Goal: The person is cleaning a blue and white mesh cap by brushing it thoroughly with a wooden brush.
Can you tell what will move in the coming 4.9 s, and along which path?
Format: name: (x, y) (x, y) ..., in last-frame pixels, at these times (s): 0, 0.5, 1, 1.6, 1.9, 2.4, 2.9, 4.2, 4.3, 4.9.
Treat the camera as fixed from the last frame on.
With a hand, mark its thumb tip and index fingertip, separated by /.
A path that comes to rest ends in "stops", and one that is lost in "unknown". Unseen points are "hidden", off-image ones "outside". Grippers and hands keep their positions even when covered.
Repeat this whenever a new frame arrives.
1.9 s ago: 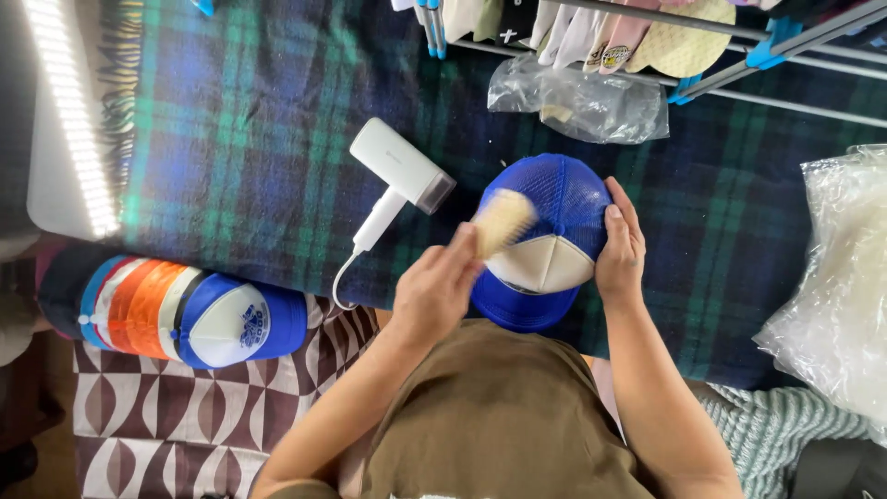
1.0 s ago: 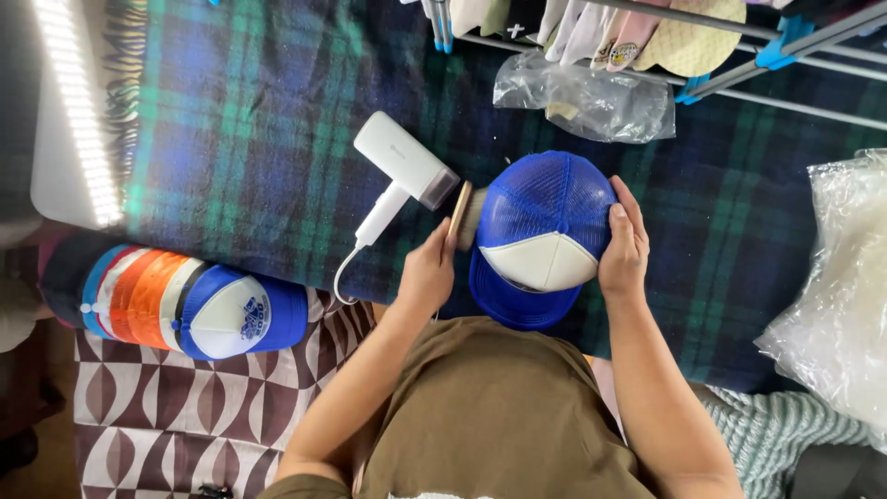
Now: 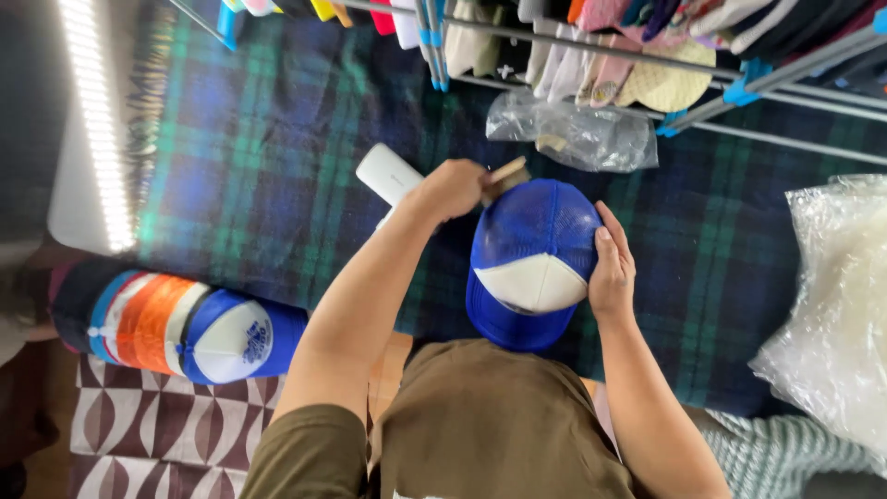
wooden brush: (502, 177) (484, 187) (445, 257) (538, 264) (576, 173) (588, 238) (622, 236) (610, 336) (562, 359) (636, 333)
left hand: (475, 181)/(482, 184) (478, 196)/(471, 200) (439, 279)/(428, 257) (503, 278)/(477, 239) (504, 284)/(479, 237) (505, 282)/(481, 236) (504, 284)/(481, 237) (465, 270)/(447, 238) (445, 277)/(459, 270) (463, 289)/(479, 298)
right hand: (601, 230)/(600, 204) (601, 232)/(598, 204) (600, 230)/(601, 206) (572, 297)/(570, 272) (610, 195)/(601, 199) (611, 278)/(615, 251) (626, 271)/(612, 258) (614, 371)/(620, 368) (576, 391)/(588, 385) (639, 361)/(653, 360)

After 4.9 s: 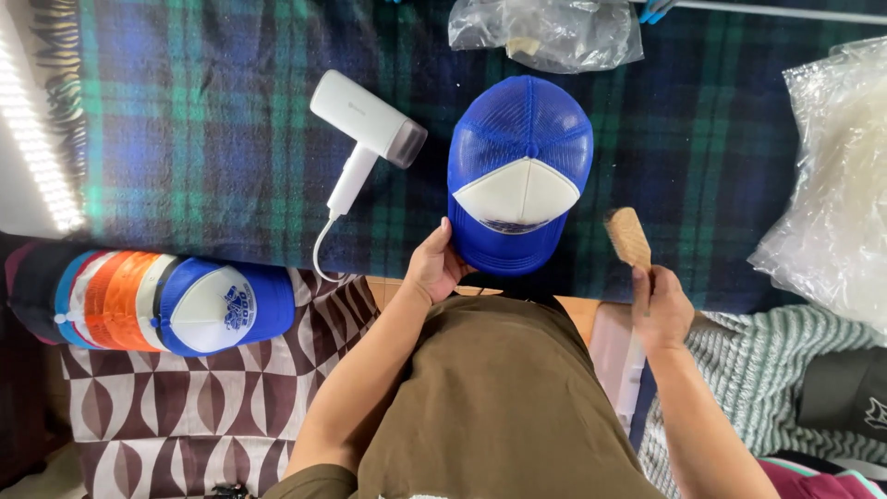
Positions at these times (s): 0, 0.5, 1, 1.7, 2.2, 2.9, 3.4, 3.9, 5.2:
blue and white mesh cap: (520, 175) (516, 175) (518, 174) (520, 167) (514, 168) (511, 166) (513, 155) (517, 167) (519, 171)
wooden brush: (631, 244) (630, 234) (623, 186) (469, 216) (463, 212) (394, 212) (506, 186) (589, 100) (639, 180)
left hand: (444, 216)/(462, 225) (445, 218)/(459, 226) (446, 217)/(459, 226) (482, 241)/(475, 210) (465, 238)/(442, 205) (401, 235)/(377, 210) (505, 234)/(481, 197) (454, 172)/(446, 140) (444, 144)/(446, 128)
right hand: (636, 271)/(651, 270) (638, 262)/(656, 256) (629, 217)/(628, 231) (557, 225)/(554, 226) (575, 139)/(571, 116) (572, 143)/(568, 120) (483, 249)/(514, 189) (606, 136)/(611, 121) (593, 152)/(580, 134)

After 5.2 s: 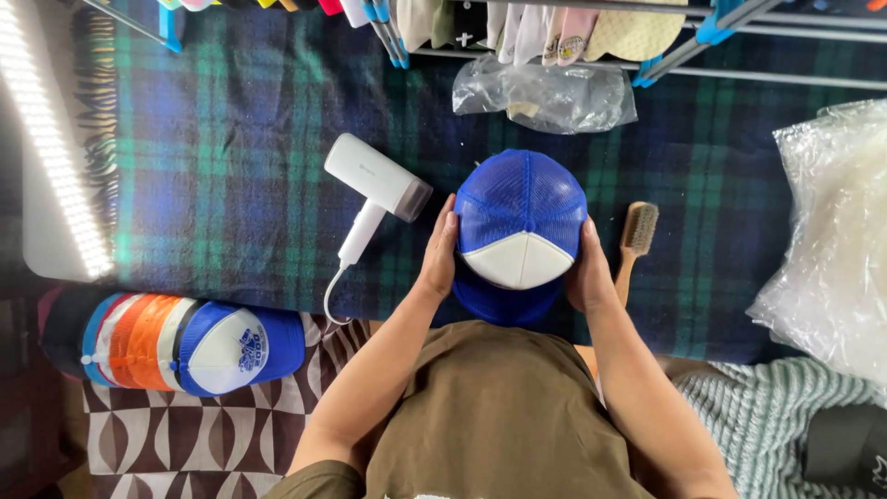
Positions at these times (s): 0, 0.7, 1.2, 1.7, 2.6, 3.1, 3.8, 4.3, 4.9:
blue and white mesh cap: (520, 236) (525, 148) (528, 153) (524, 273) (529, 274) (518, 280) (530, 294) (529, 311) (515, 308)
wooden brush: (636, 237) (636, 237) (636, 237) (636, 237) (636, 237) (636, 237) (622, 262) (587, 245) (532, 261)
left hand: (449, 213)/(451, 193) (461, 121)/(465, 108) (465, 136)/(463, 132) (440, 238)/(441, 216) (443, 321)/(450, 271) (480, 285)/(473, 300) (499, 295)/(483, 258) (501, 315)/(493, 284) (492, 311)/(484, 280)
right hand: (589, 221)/(578, 199) (593, 124)/(568, 121) (593, 131)/(588, 136) (601, 267)/(580, 250) (590, 279)/(588, 293) (618, 271)/(598, 292) (627, 303)/(644, 305) (585, 282)/(606, 261) (537, 308)/(547, 276)

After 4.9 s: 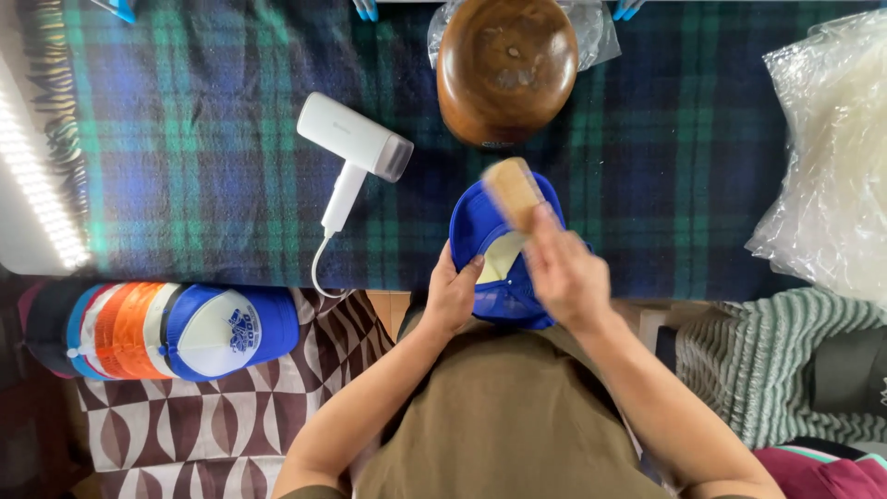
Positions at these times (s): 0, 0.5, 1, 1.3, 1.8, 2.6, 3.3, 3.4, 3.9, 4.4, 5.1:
blue and white mesh cap: (504, 252) (524, 246) (513, 241) (515, 245) (521, 243) (535, 257) (525, 207) (526, 204) (525, 198) (523, 192) (512, 197)
wooden brush: (517, 197) (483, 213) (516, 205) (520, 217) (478, 228) (516, 186) (594, 235) (553, 244) (490, 284) (518, 236) (557, 206)
left hand: (481, 257)/(470, 227) (488, 256)/(476, 227) (473, 253)/(465, 227) (477, 255)/(471, 229) (477, 253)/(469, 229) (488, 251)/(481, 218) (449, 244)/(464, 228) (449, 242)/(464, 227) (438, 253)/(452, 248) (454, 258)/(453, 233) (446, 253)/(447, 230)
right hand: (526, 246)/(533, 209) (506, 257)/(507, 221) (538, 245)/(539, 221) (541, 256)/(545, 229) (521, 257)/(511, 234) (561, 217)/(551, 189) (607, 269)/(618, 266) (566, 283)/(582, 273) (521, 316)/(529, 296) (545, 282)/(550, 254) (573, 244)/(580, 225)

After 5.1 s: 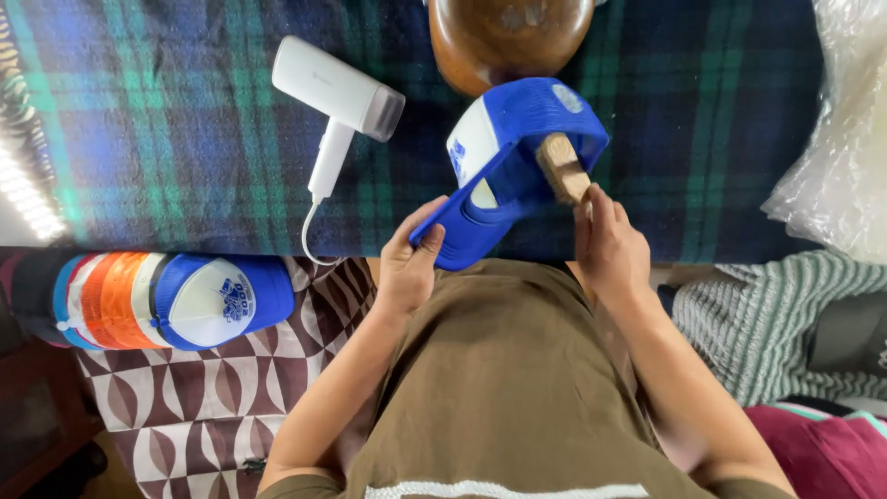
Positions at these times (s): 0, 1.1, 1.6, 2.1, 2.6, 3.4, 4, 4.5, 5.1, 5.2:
blue and white mesh cap: (516, 164) (508, 207) (512, 174) (508, 150) (508, 154) (499, 144) (519, 151) (505, 134) (514, 145) (512, 150)
wooden brush: (564, 171) (574, 131) (627, 66) (490, 201) (498, 203) (494, 223) (507, 185) (549, 201) (515, 196) (525, 163)
left hand: (443, 227)/(444, 202) (481, 188)/(480, 171) (460, 185)/(465, 178) (455, 174)/(452, 162) (459, 176)/(459, 160) (445, 164)/(443, 150) (466, 165)/(470, 158) (467, 107)/(464, 82) (497, 104)/(498, 83) (498, 103)/(503, 87)
right hand: (580, 213)/(590, 191) (564, 172)/(593, 133) (585, 130)/(608, 127) (510, 248)/(513, 209) (522, 247)/(519, 211) (522, 258)/(519, 231) (537, 235)/(528, 202) (590, 248)/(582, 216) (560, 233)/(546, 204) (562, 202)/(553, 173)

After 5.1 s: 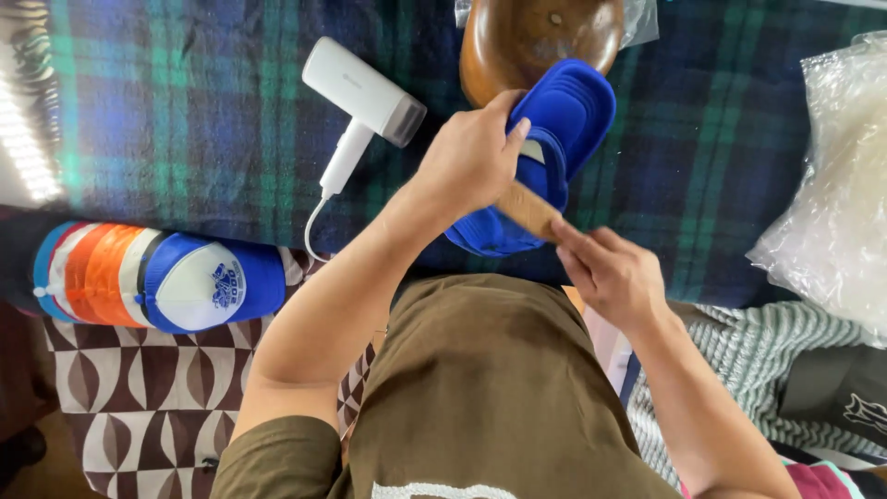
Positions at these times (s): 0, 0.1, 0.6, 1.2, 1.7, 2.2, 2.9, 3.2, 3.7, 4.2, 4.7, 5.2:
blue and white mesh cap: (538, 159) (535, 164) (522, 164) (542, 231) (513, 187) (525, 191) (490, 176) (489, 182) (515, 203) (521, 147) (556, 154) (552, 160)
wooden brush: (528, 211) (539, 180) (665, 171) (531, 154) (634, 147) (549, 215) (533, 230) (545, 226) (641, 81) (624, 130) (517, 215) (515, 217)
left hand: (529, 119)/(528, 101) (529, 118)/(533, 105) (496, 128)/(493, 107) (505, 215)/(505, 184) (459, 179)/(453, 171) (466, 194)/(463, 197) (485, 106)/(486, 89) (481, 122)/(485, 106) (532, 117)/(550, 92) (508, 129)/(511, 106) (535, 141)/(529, 120) (528, 141)/(533, 124)
right hand: (567, 250)/(557, 221) (571, 222)/(565, 193) (628, 216)/(649, 223) (585, 178)/(603, 189) (577, 207)/(620, 204) (581, 256)/(582, 230) (590, 249)/(562, 231) (593, 243)/(577, 223) (589, 159)/(600, 149) (639, 194)/(649, 166) (542, 243)/(540, 222) (542, 247)/(537, 226)

